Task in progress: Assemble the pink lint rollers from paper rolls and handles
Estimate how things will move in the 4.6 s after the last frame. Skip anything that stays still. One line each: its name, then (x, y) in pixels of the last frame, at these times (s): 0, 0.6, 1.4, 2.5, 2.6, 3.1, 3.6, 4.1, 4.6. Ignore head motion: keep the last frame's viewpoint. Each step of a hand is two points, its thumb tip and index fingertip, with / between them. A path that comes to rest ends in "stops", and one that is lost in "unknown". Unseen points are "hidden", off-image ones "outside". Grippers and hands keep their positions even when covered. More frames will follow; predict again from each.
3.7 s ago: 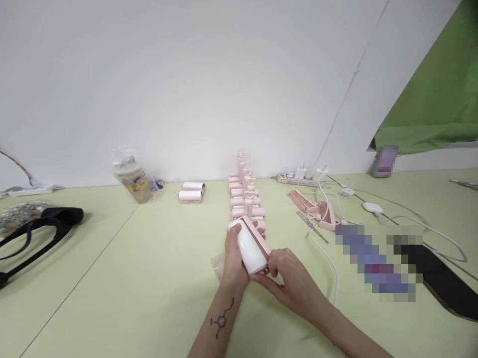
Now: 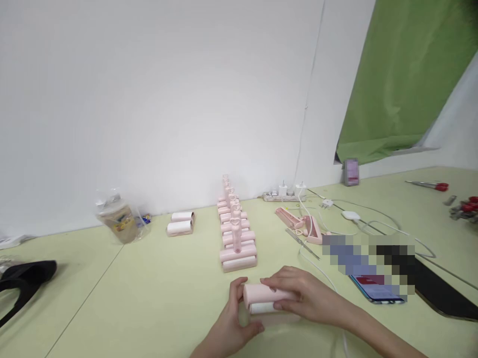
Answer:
pink roller head with white paper roll: (267, 298) (261, 307) hidden (270, 309) (270, 309) (268, 310) (278, 314) (283, 311) (282, 316)
clear plastic roller cover: (273, 318) hidden hidden (273, 323) (273, 322) (272, 328) (280, 331) (284, 325) (284, 328)
translucent pink handle: (285, 217) (285, 217) (281, 214) (280, 289) (278, 286) (273, 287) (280, 284) (275, 281) (277, 285)
small pink handle end cap: hidden hidden hidden hidden hidden hidden hidden (300, 222) (277, 265)
right hand: (277, 310)/(260, 287) (275, 308)/(257, 293) (277, 215)/(280, 214) (287, 303)/(272, 300) (285, 300)/(270, 300) (289, 314)/(264, 294) (294, 214)/(293, 211) (288, 222)/(289, 219) (268, 276)/(272, 274)

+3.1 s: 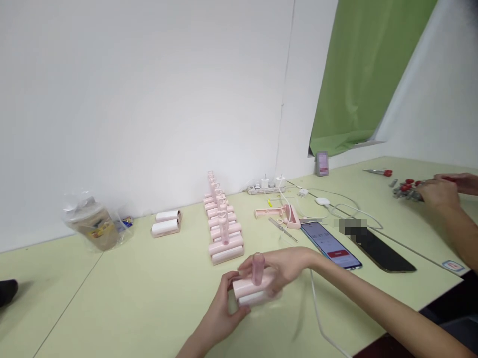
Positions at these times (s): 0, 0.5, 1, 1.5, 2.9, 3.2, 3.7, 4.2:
pink roller head with white paper roll: (254, 289) (262, 290) (267, 287) (266, 291) (258, 293) (264, 300) (265, 301) hidden
clear plastic roller cover: (258, 303) (264, 303) (268, 298) (267, 300) hidden hidden (265, 318) hidden
translucent pink handle: (258, 268) (263, 264) (259, 263) (261, 265) (258, 266) (263, 271) (261, 278) hidden
small pink handle end cap: hidden hidden (280, 210) (260, 248) (257, 249) (262, 255) (262, 251) (267, 255)
left hand: (244, 308)/(239, 276) (283, 260)/(271, 260) (275, 256)/(261, 268) (274, 275)/(260, 270) (265, 253)/(260, 261) (269, 260)/(263, 270) (245, 255)/(264, 272) unknown
right hand: (272, 289)/(250, 276) (274, 202)/(273, 200) (270, 211)/(270, 208) (252, 258)/(256, 256) (256, 258)/(249, 262) (258, 265)/(252, 269) (247, 256)/(236, 254) (254, 270)/(235, 267)

